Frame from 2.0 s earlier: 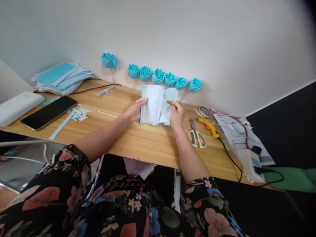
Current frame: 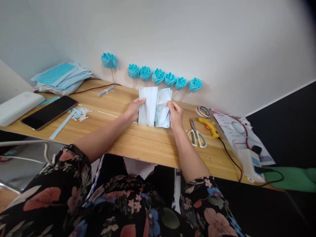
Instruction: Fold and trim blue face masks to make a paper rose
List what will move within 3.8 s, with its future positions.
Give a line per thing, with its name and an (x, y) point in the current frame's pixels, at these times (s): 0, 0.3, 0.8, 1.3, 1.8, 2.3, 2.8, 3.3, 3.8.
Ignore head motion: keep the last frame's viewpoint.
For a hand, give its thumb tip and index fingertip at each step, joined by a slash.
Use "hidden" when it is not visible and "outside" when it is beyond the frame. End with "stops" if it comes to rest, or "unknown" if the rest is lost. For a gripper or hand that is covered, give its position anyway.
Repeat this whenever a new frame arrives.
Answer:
bunch of trimmed pale blue face masks: (155, 107) (155, 106) (155, 107) (155, 106) (159, 104) (154, 106) (165, 98) (159, 104) (160, 102)
left hand: (147, 98)/(147, 99) (146, 98)/(147, 99) (148, 98)/(149, 100) (147, 97)/(148, 99) (145, 96)/(148, 97) (148, 97)/(150, 98) (146, 94)/(148, 92) (155, 105)/(154, 100) (152, 98)/(154, 99)
right hand: (170, 101)/(169, 110) (171, 100)/(171, 109) (169, 101)/(170, 110) (167, 102)/(167, 109) (179, 98)/(177, 106) (162, 104)/(163, 110) (171, 101)/(176, 91) (164, 104)/(165, 101) (165, 103)/(165, 102)

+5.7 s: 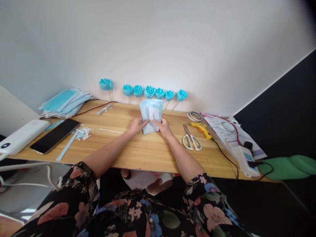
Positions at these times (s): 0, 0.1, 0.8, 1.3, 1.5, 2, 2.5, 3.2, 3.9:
bunch of trimmed pale blue face masks: (151, 116) (151, 116) (152, 116) (152, 116) (152, 116) (152, 115) (153, 114) (158, 109) (159, 108)

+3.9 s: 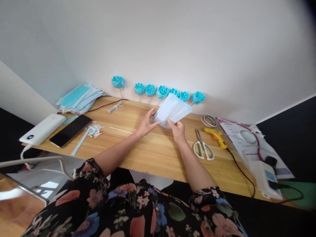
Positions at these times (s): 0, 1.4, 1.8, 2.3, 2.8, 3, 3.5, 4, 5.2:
bunch of trimmed pale blue face masks: (171, 111) (166, 117) (163, 118) (166, 116) (162, 117) (162, 121) (161, 124) (159, 125) (175, 122)
left hand: (161, 123)/(155, 108) (161, 125)/(160, 121) (161, 124)/(154, 127) (159, 122)/(158, 114) (159, 119)/(151, 103) (156, 118)/(155, 109) (154, 120)/(153, 116) (153, 116)/(152, 114) (144, 137)/(149, 137)
right hand: (168, 120)/(167, 120) (165, 121)/(166, 115) (162, 124)/(163, 117) (163, 123)/(163, 121) (169, 121)/(167, 118) (170, 123)/(167, 117) (168, 124)/(168, 119) (166, 127)/(168, 129) (174, 124)/(174, 127)

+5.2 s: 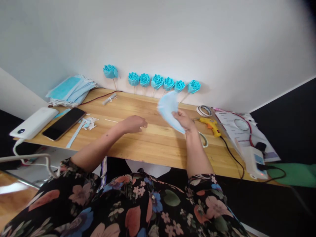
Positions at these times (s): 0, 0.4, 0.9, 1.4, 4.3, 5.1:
bunch of trimmed pale blue face masks: (170, 112) (155, 121) (160, 124) (159, 132) (155, 107) (155, 107)
left hand: (140, 128)/(145, 128) (129, 130)/(133, 134) (130, 129)/(134, 132) (149, 112)/(152, 112) (150, 108)/(148, 112) (148, 105)/(144, 109)
right hand: (169, 113)/(169, 117) (161, 119)/(159, 120) (161, 120)/(157, 122) (161, 125)/(159, 128) (158, 110)/(159, 110) (158, 110)/(157, 111)

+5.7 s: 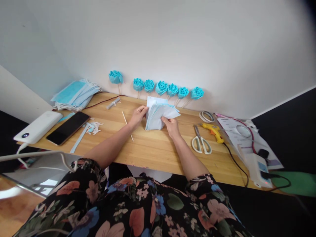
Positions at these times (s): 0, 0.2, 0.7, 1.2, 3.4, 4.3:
bunch of trimmed pale blue face masks: (159, 113) (160, 114) (161, 112) (170, 110) (165, 112) (160, 114)
left hand: (149, 107)/(146, 113) (150, 109)/(148, 110) (149, 108)/(148, 105) (151, 112)/(155, 110) (150, 109)/(150, 101) (152, 110)/(149, 116)
right hand: (161, 117)/(161, 117) (161, 117)/(161, 114) (164, 116)/(163, 116) (177, 111)/(176, 111) (177, 111)/(175, 110) (168, 113)/(166, 113)

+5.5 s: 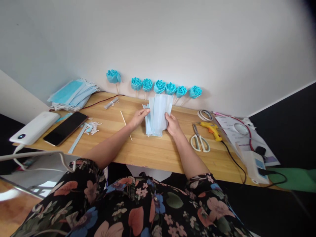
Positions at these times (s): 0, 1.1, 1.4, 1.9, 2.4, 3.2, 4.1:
bunch of trimmed pale blue face masks: (158, 115) (157, 115) (155, 116) (169, 110) (158, 114) stops
left hand: (150, 110)/(150, 116) (150, 110)/(149, 114) (152, 114)/(149, 118) (153, 114)/(153, 109) (153, 115)/(154, 105) (152, 111)/(154, 102) (156, 119)/(155, 113)
right hand: (166, 113)/(162, 114) (166, 112)/(165, 112) (160, 115)/(162, 117) (189, 105)/(189, 103) (169, 111)/(169, 111) (164, 113)/(166, 112) (158, 118)/(157, 113)

